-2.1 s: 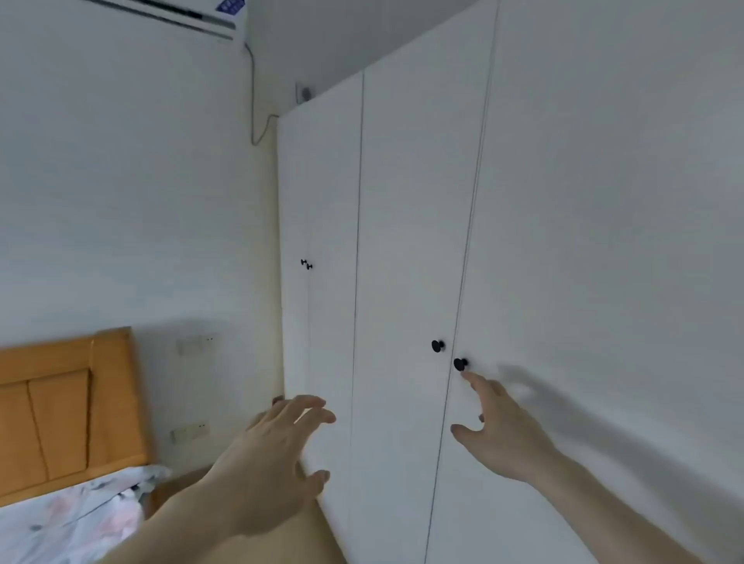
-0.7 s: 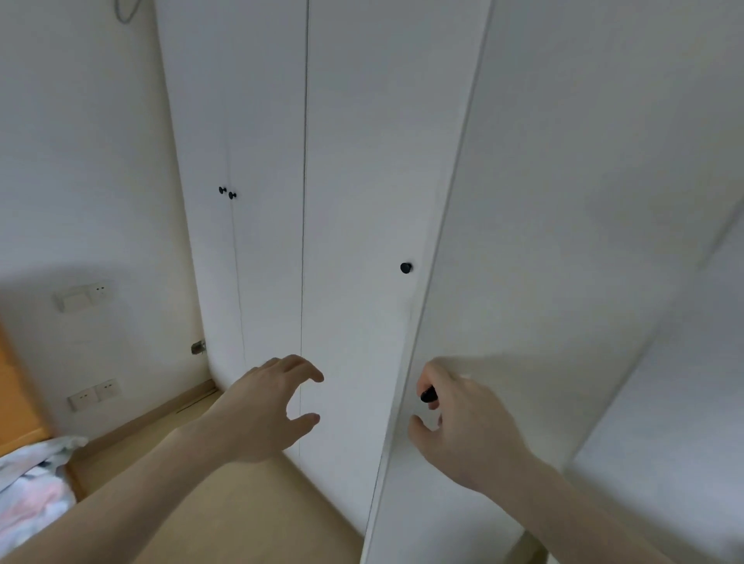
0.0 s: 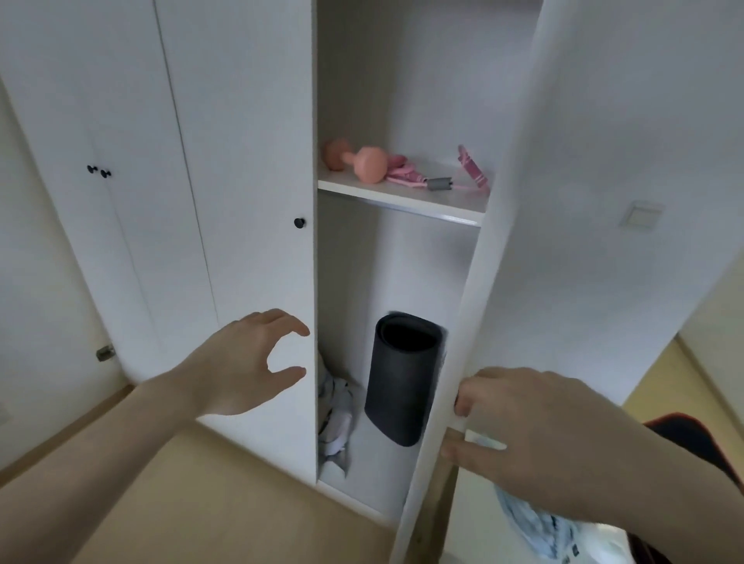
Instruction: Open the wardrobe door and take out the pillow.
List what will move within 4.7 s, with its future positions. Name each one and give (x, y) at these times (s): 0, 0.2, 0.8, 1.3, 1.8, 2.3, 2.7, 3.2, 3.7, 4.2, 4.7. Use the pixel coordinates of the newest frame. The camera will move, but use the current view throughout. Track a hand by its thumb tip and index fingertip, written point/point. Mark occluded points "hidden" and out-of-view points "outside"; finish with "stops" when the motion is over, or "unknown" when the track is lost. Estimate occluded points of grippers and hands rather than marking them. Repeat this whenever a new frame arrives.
white wardrobe door with black knob: (256, 221) (256, 221) (256, 221) (256, 221) (253, 202) (192, 226) (147, 240) (131, 245) (121, 247) stops
left hand: (303, 363)/(309, 329) (310, 350)/(317, 318) (232, 295)/(241, 270) (289, 252)/(301, 218) (281, 248)/(285, 232) (169, 259)/(147, 251) (93, 258)/(73, 257) (81, 299)/(39, 276) (196, 329)/(190, 308) (248, 359)/(247, 356) (259, 379)/(260, 375)
right hand: (435, 441)/(448, 408) (417, 412)/(436, 385) (253, 313)/(275, 274) (293, 283)/(322, 253) (294, 283)/(319, 257) (235, 315)/(253, 288) (202, 325)/(219, 299) (197, 326)/(209, 298) (253, 331)/(262, 315) (285, 344)/(304, 332) (287, 370)/(303, 360)

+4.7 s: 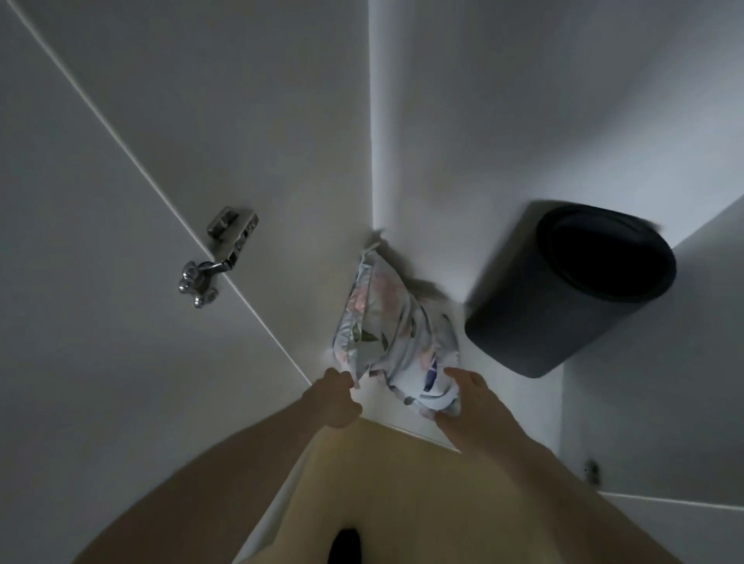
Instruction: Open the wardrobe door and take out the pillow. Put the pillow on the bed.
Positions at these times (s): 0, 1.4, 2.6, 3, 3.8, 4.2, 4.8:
floral pillow: (393, 337) (399, 359) (398, 537) outside outside hidden hidden
left hand: (358, 405)/(350, 382) (363, 354)/(348, 344) (385, 548)/(380, 555) outside unknown
right hand: (430, 411)/(445, 369) (443, 404)/(449, 378) (474, 563)/(478, 495) outside/(457, 552) outside unknown

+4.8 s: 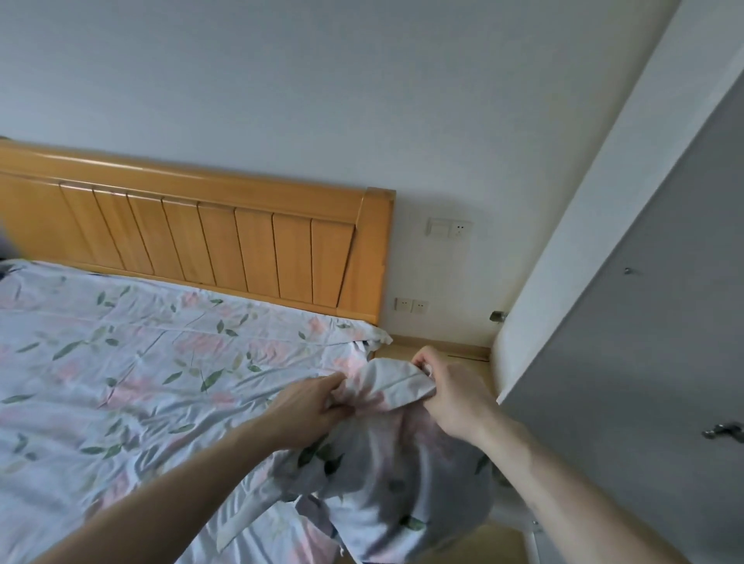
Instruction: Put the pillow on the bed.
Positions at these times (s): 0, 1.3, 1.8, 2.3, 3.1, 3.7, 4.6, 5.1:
floral pillow: (389, 459) (265, 272) (228, 212) (273, 307) (284, 350) (282, 332) (283, 345) (283, 345)
left hand: (354, 410)/(337, 403) (226, 227)/(225, 225) (206, 187)/(207, 186) (290, 309)/(285, 315) (280, 373)/(257, 388) (273, 351)/(262, 345) (295, 342)/(286, 332) (306, 342)/(299, 329)
right hand: (421, 394)/(413, 375) (276, 222)/(276, 223) (254, 182)/(244, 178) (319, 285)/(312, 293) (311, 327)/(318, 315) (299, 307)/(301, 305) (326, 328)/(322, 313) (334, 329)/(336, 312)

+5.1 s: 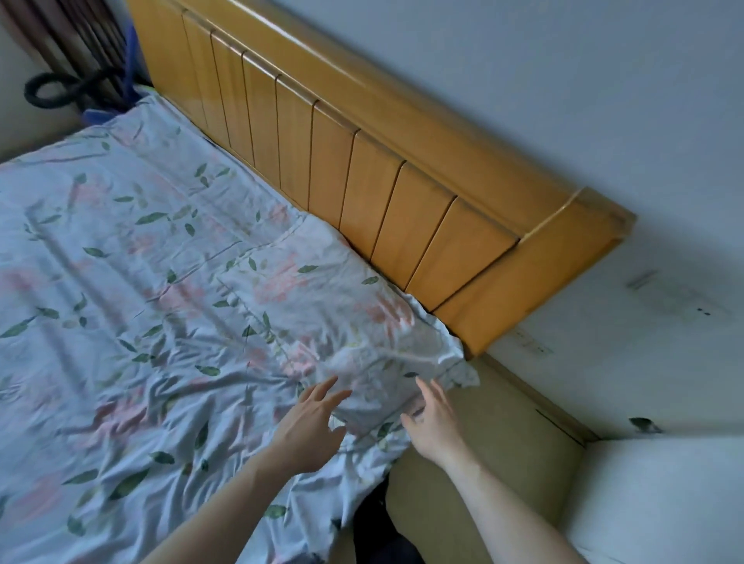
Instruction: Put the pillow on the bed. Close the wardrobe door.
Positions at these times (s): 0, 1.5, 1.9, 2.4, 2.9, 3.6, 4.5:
left hand: (347, 423)/(350, 386) outside unknown

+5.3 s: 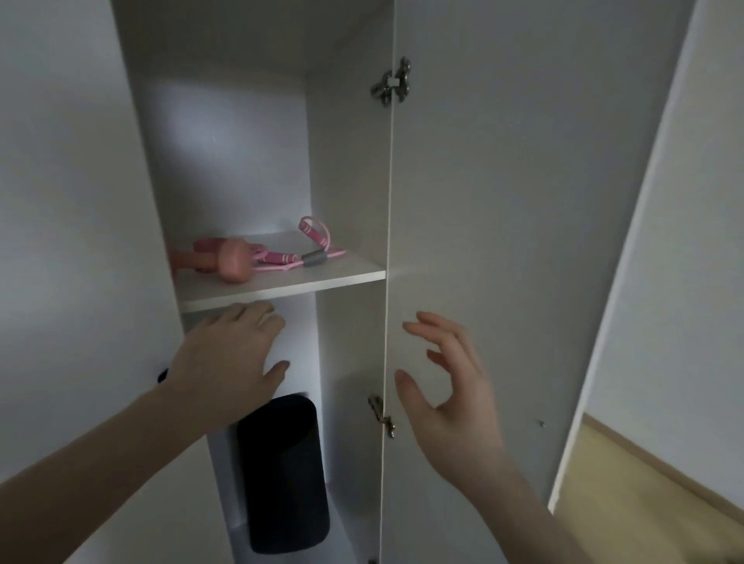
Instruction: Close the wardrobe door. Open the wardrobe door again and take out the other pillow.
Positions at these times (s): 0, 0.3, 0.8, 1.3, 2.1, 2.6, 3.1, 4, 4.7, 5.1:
white wardrobe door with black knob: (511, 291) (511, 291) (480, 273) (384, 298) (298, 282) (295, 259) (281, 255) (116, 401) stops
left hand: (280, 369)/(272, 332) (326, 369)/(333, 316) (218, 355)/(226, 300) (146, 371)/(137, 292) (46, 408)/(81, 306) (36, 410)/(88, 310) (46, 410)/(89, 310) outside unknown
right hand: (404, 377)/(407, 331) (538, 334)/(584, 276) (480, 367)/(584, 305) (376, 402)/(391, 319) (209, 369)/(186, 304) (179, 356)/(193, 295) (179, 350)/(192, 289) outside outside outside

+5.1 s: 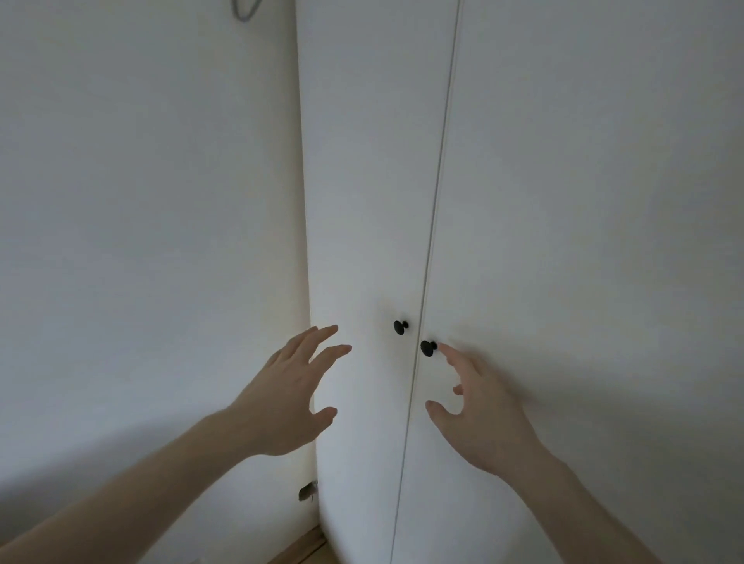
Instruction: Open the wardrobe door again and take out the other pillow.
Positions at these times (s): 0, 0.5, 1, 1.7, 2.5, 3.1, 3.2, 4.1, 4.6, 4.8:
white wardrobe door with black knob: (581, 314) (640, 348) (589, 373) outside (116, 489) (116, 489) (116, 489) hidden hidden hidden
white wardrobe door with black knob: (366, 291) (366, 291) (366, 291) (366, 291) (356, 296) (290, 303) (279, 305) (186, 306) (182, 295) (182, 295)
left hand: (337, 404)/(349, 341) (342, 361)/(361, 314) (344, 349)/(365, 305) (373, 367)/(397, 327) (384, 357)/(395, 331) (301, 371)/(299, 353) (284, 370)/(280, 354) (147, 327)/(135, 301) (181, 370)/(172, 319) (217, 402)/(232, 361)
right hand: (429, 399)/(439, 342) (409, 360)/(422, 343) (344, 407)/(355, 386) outside outside/(369, 536) (308, 451)/(338, 398) (292, 444)/(319, 393) (224, 427)/(242, 383) (246, 435)/(268, 391) (265, 445)/(289, 404)

